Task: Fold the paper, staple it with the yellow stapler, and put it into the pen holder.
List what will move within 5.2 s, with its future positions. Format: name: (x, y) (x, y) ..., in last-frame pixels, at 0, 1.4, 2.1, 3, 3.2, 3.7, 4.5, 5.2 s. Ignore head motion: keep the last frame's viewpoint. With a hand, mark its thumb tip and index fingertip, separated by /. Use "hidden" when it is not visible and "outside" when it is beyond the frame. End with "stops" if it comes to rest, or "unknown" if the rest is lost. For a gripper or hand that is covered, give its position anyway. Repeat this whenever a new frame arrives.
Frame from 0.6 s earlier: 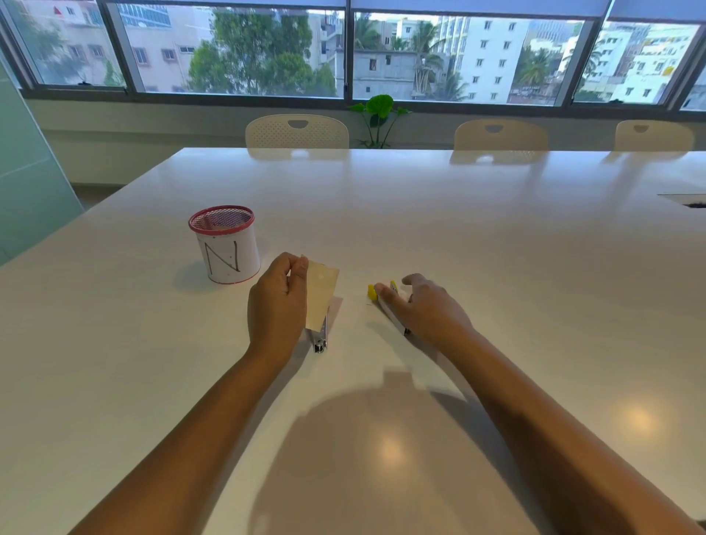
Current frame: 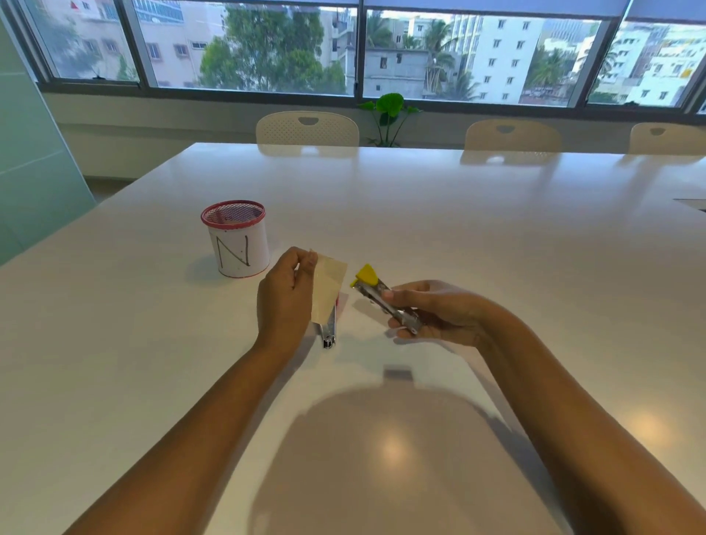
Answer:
folded beige paper: (328, 288) (353, 280) (337, 283) (353, 291) (352, 274) (356, 286) (365, 294) (355, 287)
yellow stapler: (384, 300) (377, 306) (408, 286) (407, 303) stops
left hand: (310, 252)/(315, 267) (354, 277)/(353, 279) (339, 279)/(341, 273) (357, 275)/(366, 311) (308, 242)/(350, 268) (350, 281)/(348, 270) (356, 291)/(351, 279) (350, 285)/(346, 277)
right hand: (385, 298)/(377, 307) (363, 298)/(361, 302) (397, 270)/(412, 277) (362, 275)/(358, 267) (374, 265)/(375, 274) (366, 280)/(367, 283) (365, 282)/(364, 286) (370, 286)/(366, 280)

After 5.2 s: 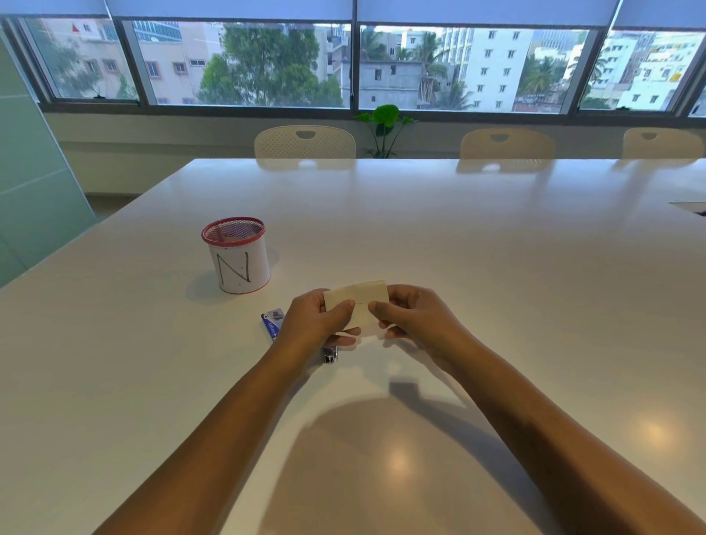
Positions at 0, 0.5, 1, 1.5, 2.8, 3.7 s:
folded beige paper: (356, 302) (342, 239) (224, 204) (224, 233) (233, 235) (233, 235)
left hand: (351, 300)/(347, 291) (309, 280)/(310, 274) (319, 294)/(315, 292) (325, 297)/(318, 294) (338, 296)/(330, 289) (374, 316)/(355, 276)
right hand: (371, 300)/(366, 294) (373, 241)/(372, 237) (250, 189)/(256, 181) (237, 223)/(245, 218) (414, 295)/(405, 286) (393, 310)/(409, 274)

